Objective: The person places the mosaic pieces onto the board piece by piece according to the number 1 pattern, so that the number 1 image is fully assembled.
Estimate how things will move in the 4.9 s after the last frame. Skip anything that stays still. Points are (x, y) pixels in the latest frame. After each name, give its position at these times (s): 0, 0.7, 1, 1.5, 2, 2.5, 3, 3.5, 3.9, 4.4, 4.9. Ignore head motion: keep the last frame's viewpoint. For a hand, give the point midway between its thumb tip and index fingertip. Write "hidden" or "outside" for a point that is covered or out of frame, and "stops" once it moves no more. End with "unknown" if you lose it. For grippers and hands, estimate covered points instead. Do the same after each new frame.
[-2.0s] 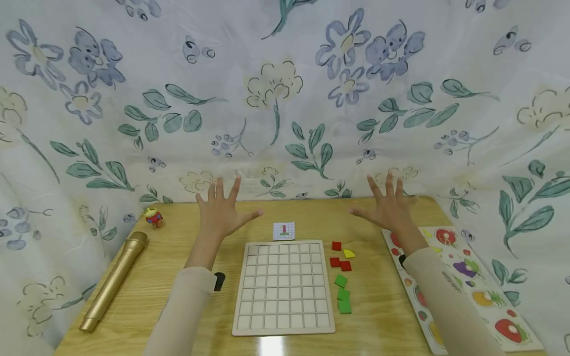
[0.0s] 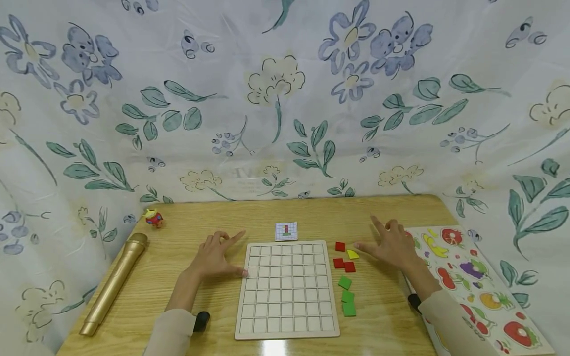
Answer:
yellow square mosaic tile: (353, 254) (353, 254) (353, 254) (353, 253) (354, 253) (352, 253) (344, 251) (327, 252) (312, 252) (301, 255) (291, 255)
left hand: (240, 252) (242, 262) stops
right hand: (359, 230) (355, 243) (351, 251) (349, 258) (351, 260) (349, 257) (340, 255) (322, 255) (309, 255) (297, 258) (286, 258)

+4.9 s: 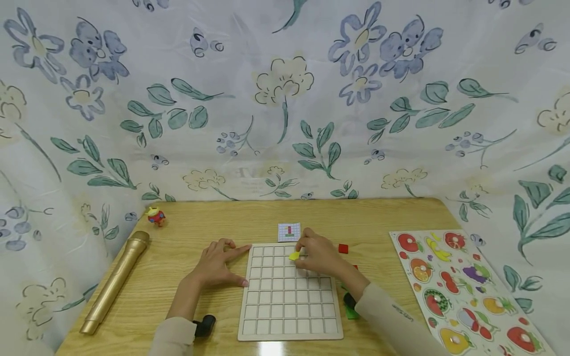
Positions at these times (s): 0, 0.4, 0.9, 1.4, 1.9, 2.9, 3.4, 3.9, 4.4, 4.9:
yellow square mosaic tile: (295, 256) (286, 258) (280, 260) stops
right hand: (290, 259) (282, 260) (276, 262) (275, 262) (289, 254) (331, 248) (337, 251) (340, 254) (338, 255) (330, 255)

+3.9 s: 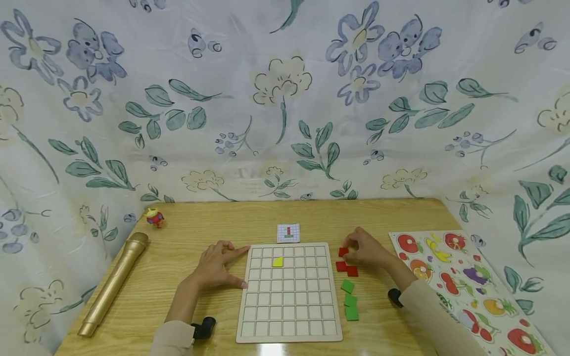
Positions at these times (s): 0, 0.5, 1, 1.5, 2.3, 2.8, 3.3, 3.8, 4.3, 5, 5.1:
red square mosaic tile: (343, 252) (342, 253) (335, 253) (319, 256) (302, 258) (298, 259) (291, 260) stops
right hand: (339, 255) (337, 256) (329, 256) (314, 260) (297, 262) (293, 262) (287, 262) (284, 263) (283, 262) (301, 261) (302, 261)

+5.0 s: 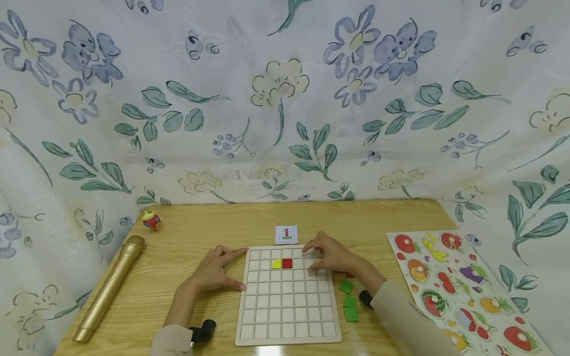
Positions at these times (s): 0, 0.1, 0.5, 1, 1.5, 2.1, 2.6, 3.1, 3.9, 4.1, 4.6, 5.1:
red square mosaic tile: (339, 267) (339, 267) (339, 267) (339, 267) (339, 266) (339, 267) (340, 265) (329, 266) (309, 269) (307, 270) (299, 271) (294, 271)
right hand: (299, 262) (301, 262) (313, 264) (324, 266) (332, 269) (335, 271) (335, 268) (323, 269) (303, 274) (301, 274) (293, 276) (288, 274)

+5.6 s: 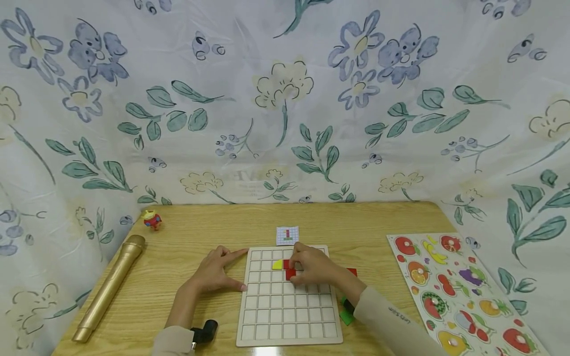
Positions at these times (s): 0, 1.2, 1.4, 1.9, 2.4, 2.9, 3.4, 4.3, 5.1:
red square mosaic tile: (352, 272) (352, 272) (352, 272) (352, 272) (352, 272) (352, 272) (351, 273) (348, 272) (333, 273)
right hand: (285, 277) (297, 274) (305, 274) (323, 273) (332, 272) (340, 271) (345, 275) (342, 276) (327, 277)

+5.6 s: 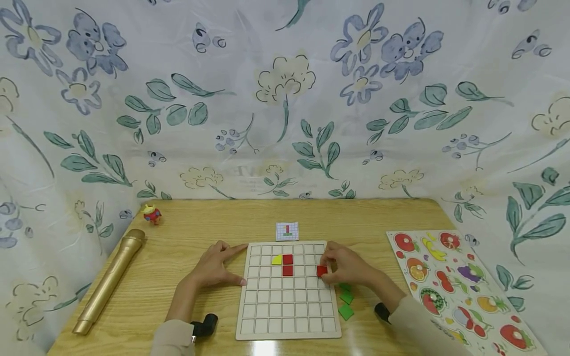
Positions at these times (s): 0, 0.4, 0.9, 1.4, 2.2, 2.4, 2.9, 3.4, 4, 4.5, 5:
red square mosaic tile: (322, 271) (310, 272) (299, 273) (292, 278) (288, 282) stops
right hand: (316, 275) (304, 276) (294, 278) (286, 281) (284, 284) (283, 284) (289, 281) (316, 278) (336, 282) (341, 284) (345, 286)

